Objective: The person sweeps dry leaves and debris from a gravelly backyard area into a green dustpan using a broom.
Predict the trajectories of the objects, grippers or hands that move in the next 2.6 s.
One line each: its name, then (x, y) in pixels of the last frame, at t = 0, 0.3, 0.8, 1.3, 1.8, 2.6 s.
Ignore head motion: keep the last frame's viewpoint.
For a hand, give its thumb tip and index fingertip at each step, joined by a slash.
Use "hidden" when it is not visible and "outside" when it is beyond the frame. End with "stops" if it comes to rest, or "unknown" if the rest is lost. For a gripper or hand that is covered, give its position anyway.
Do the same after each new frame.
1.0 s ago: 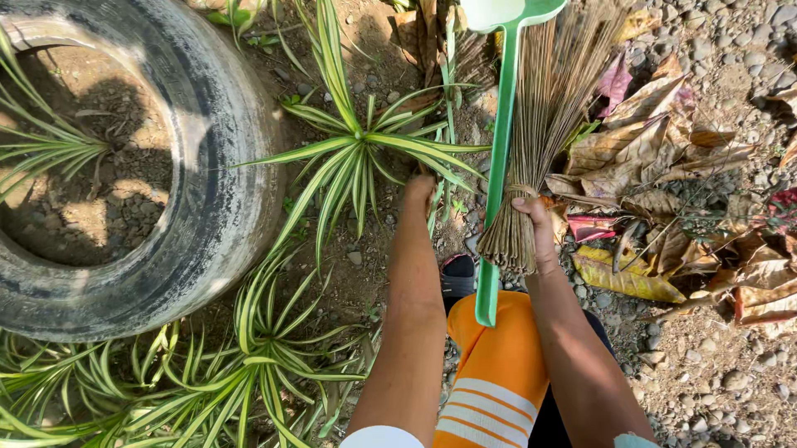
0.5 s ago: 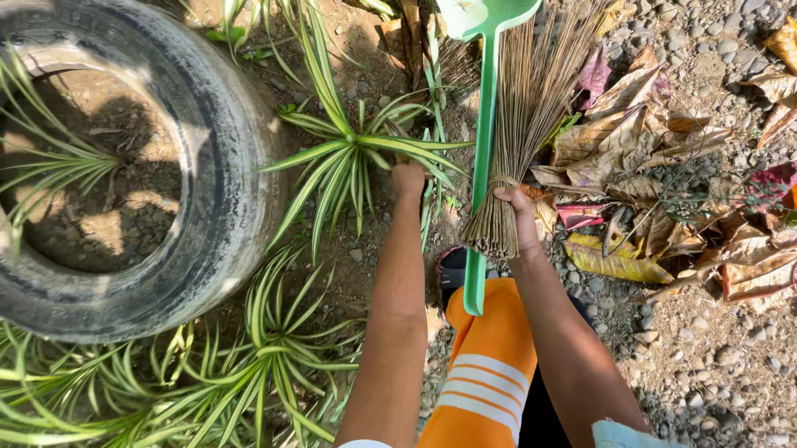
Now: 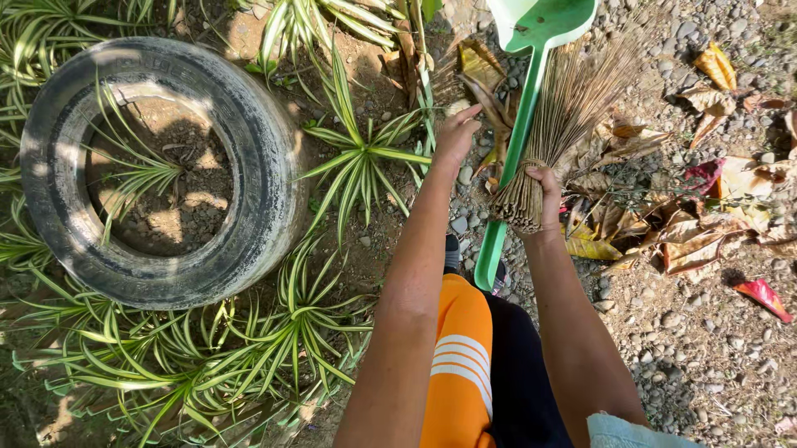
green plastic dustpan: (536, 68) (545, 16) outside (458, 3) outside outside
stick broom: (557, 124) (559, 80) (499, 28) (481, 27) (478, 31) (541, 8)
large dry brown leaf: (403, 65) (403, 65) (403, 65) (403, 65) (398, 61) outside
left hand: (474, 124)/(476, 111) (457, 121)/(456, 118) (405, 120)/(408, 126) (418, 133)/(415, 114) (404, 123)/(403, 120) (479, 43)/(490, 33)
right hand: (531, 169)/(515, 163) (536, 125)/(519, 122) (486, 68)/(469, 67) (477, 60)/(454, 63) (465, 68)/(454, 70) (512, 52)/(504, 51)

